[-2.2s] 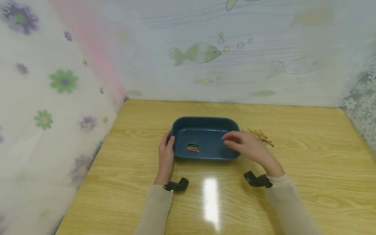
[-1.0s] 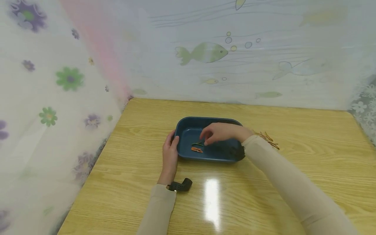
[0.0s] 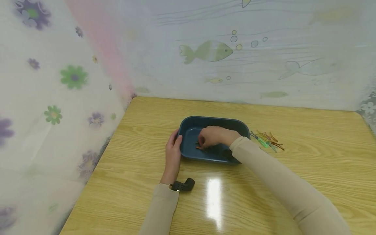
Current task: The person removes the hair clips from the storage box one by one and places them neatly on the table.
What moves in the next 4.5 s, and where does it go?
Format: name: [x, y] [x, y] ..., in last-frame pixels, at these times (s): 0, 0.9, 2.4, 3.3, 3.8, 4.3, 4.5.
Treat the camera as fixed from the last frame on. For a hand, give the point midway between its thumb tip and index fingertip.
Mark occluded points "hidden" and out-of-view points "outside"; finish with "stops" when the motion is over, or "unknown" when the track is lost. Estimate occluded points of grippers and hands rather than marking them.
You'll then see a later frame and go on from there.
orange hair clip: [201, 148] [207, 141] [236, 139] [264, 142] [268, 139] [279, 139] [282, 140]
right hand: [201, 148] [209, 140] [237, 141] [262, 143] [268, 138] [279, 138] [283, 139]

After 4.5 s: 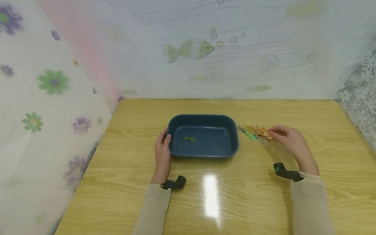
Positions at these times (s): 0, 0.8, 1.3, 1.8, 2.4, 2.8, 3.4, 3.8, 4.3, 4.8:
right hand: [267, 131] [272, 133] [272, 134] [271, 136] [273, 132] [274, 129] [257, 126] [245, 129] [233, 132] [227, 134]

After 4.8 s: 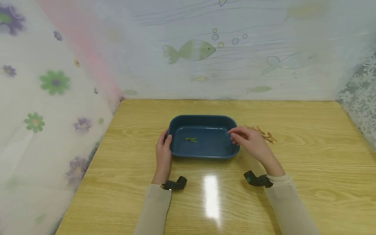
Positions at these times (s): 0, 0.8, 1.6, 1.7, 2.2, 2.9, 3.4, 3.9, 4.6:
right hand: [228, 135] [221, 137] [213, 132] [212, 131] [204, 131] [194, 136] [191, 139] [191, 141] [197, 137]

